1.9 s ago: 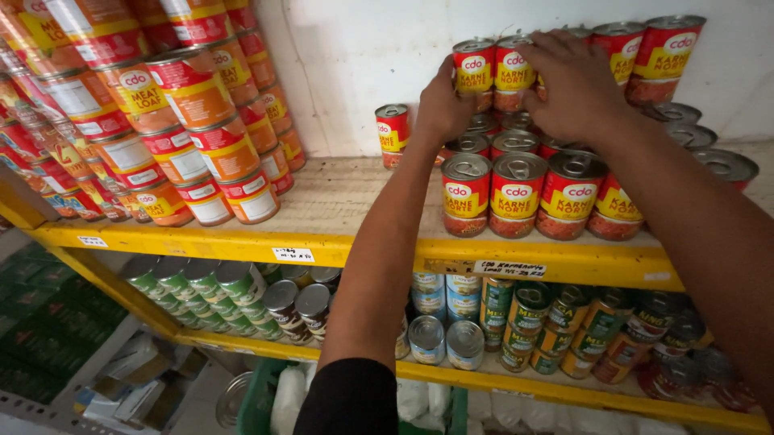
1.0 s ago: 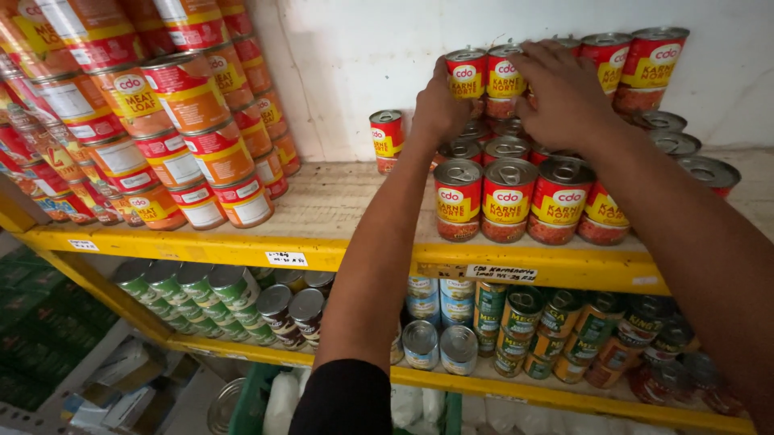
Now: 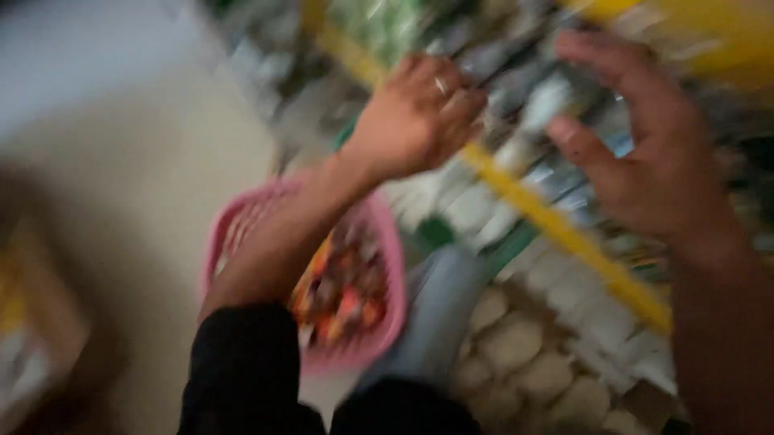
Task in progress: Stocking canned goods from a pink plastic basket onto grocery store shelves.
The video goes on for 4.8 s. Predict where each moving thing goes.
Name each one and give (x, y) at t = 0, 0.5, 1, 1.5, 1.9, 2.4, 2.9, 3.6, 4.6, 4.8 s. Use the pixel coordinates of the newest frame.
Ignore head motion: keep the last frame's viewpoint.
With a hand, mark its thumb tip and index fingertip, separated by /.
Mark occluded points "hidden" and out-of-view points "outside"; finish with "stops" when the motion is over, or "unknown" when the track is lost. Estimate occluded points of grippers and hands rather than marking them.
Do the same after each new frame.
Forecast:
red and yellow Karne Norte can: hidden hidden hidden hidden (346, 292) (365, 294) (475, 263) outside hidden hidden
left hand: (472, 127)/(477, 100) (300, 272)/(295, 268) (324, 328)/(313, 315) (347, 278)/(330, 260) (351, 306)/(352, 290) (347, 288)/(355, 284) (462, 271)/(471, 239) outside unknown
right hand: (557, 127)/(569, 52) (355, 300)/(352, 280) (354, 337)/(356, 324) (359, 339)/(365, 327) (367, 329)/(372, 301) (353, 310)/(370, 275) (503, 254)/(469, 244) outside outside outside

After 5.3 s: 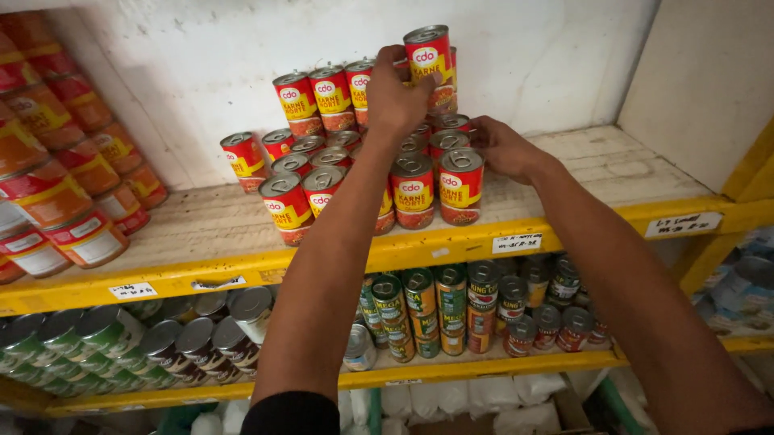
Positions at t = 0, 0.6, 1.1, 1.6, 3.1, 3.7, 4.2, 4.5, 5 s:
red and yellow Karne Norte can: (431, 69) (444, 86) (451, 96) (453, 108) stops
left hand: (436, 76)/(403, 51) (448, 93)/(423, 64) (453, 105)/(426, 81) (404, 96)/(404, 94) (398, 157)/(376, 138) (395, 151)/(383, 142) (391, 158)/(405, 156) (350, 166)/(359, 152) outside
right hand: (469, 155)/(459, 131) (471, 152)/(461, 126) (467, 138)/(464, 109) (465, 140)/(468, 113) (473, 154)/(476, 127) (475, 157)/(474, 128) (477, 158)/(476, 126) (499, 132)/(501, 115) (359, 422)/(358, 410)

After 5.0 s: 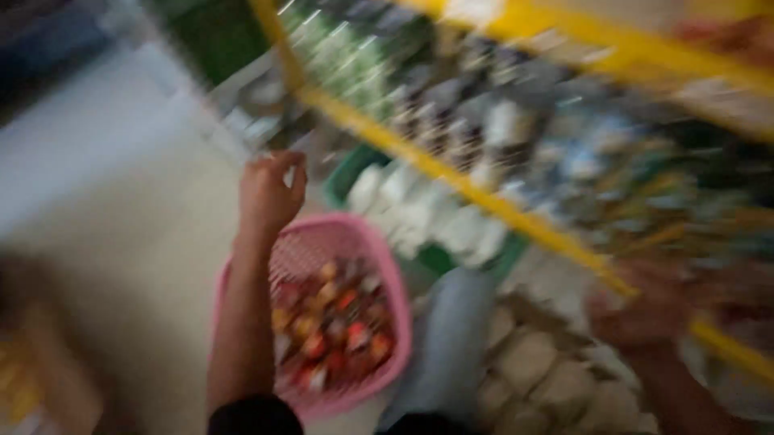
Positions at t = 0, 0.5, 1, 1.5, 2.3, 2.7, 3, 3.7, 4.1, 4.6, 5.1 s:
red and yellow Karne Norte can: hidden hidden hidden hidden (365, 332) (409, 285) (464, 241) outside outside outside outside
left hand: (303, 167)/(304, 157) (303, 314)/(302, 304) (324, 272)/(322, 273) (352, 269)/(329, 256) (367, 315)/(374, 313) (388, 291)/(397, 275) (438, 244)/(458, 242) (767, 199)/outside outside outside outside
right hand: (597, 272)/(610, 263) (368, 354)/(363, 329) (361, 334)/(362, 322) (355, 342)/(360, 325) (355, 337)/(362, 302) (419, 292)/(420, 259) (482, 270)/(484, 238) outside outside outside outside

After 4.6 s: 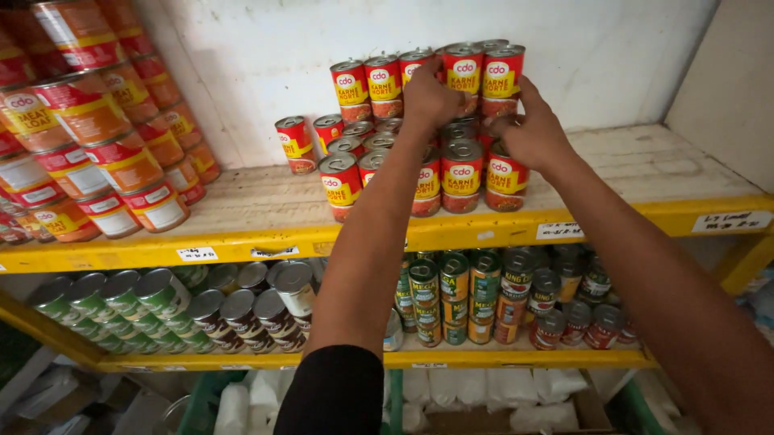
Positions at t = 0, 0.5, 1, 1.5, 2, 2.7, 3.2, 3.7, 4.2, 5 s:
red and yellow Karne Norte can: (462, 79) (464, 83) (466, 82) (448, 90) stops
left hand: (463, 94)/(443, 62) (468, 101)/(440, 70) (470, 101)/(442, 69) (458, 105)/(424, 66) unknown
right hand: (490, 124)/(516, 73) (492, 124)/(520, 73) (495, 123)/(524, 71) (509, 113)/(539, 79) (365, 307)/(366, 275) outside outside outside outside outside

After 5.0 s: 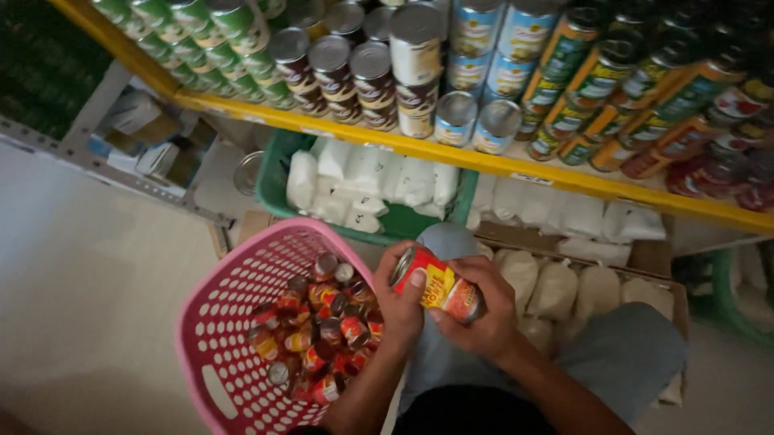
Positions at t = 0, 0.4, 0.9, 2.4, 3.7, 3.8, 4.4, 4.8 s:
red and yellow Karne Norte can: (437, 285) (477, 291) (494, 296) outside outside outside hidden hidden
left hand: (421, 271)/(415, 248) (462, 277)/(456, 250) (473, 280)/(470, 253) outside outside outside (239, 137)/(208, 123) (271, 321)/(266, 317)
right hand: (435, 306)/(456, 264) (474, 313)/(496, 272) (490, 319)/(518, 274) outside outside outside (526, 118)/(515, 85) (337, 323)/(332, 306)

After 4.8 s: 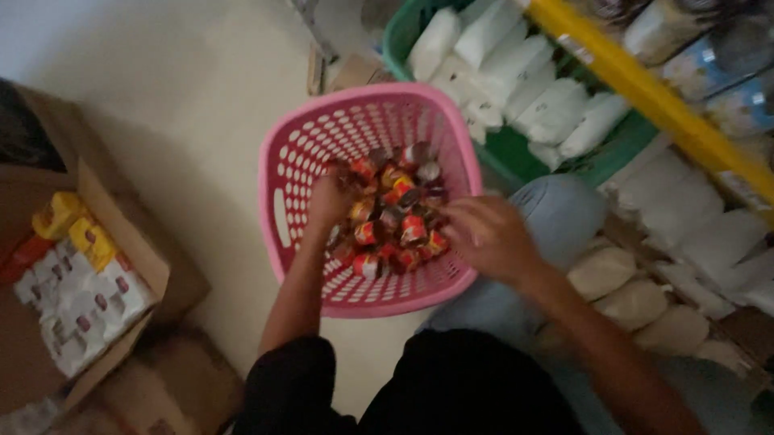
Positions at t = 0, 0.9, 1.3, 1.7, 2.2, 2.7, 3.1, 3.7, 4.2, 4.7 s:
red and yellow Karne Norte can: hidden hidden (391, 225) (423, 228) (512, 194) (645, 156) outside hidden hidden hidden
left hand: (359, 190)/(355, 182) (350, 197)/(331, 188) (392, 235)/(391, 214) (417, 247)/(423, 218) (494, 228)/(491, 172) (620, 172)/(637, 139) outside unknown
right hand: (449, 236)/(451, 215) (417, 260)/(423, 239) (419, 259)/(424, 236) (426, 248)/(426, 217) (544, 200)/(491, 198) (622, 202)/(655, 182) outside unknown

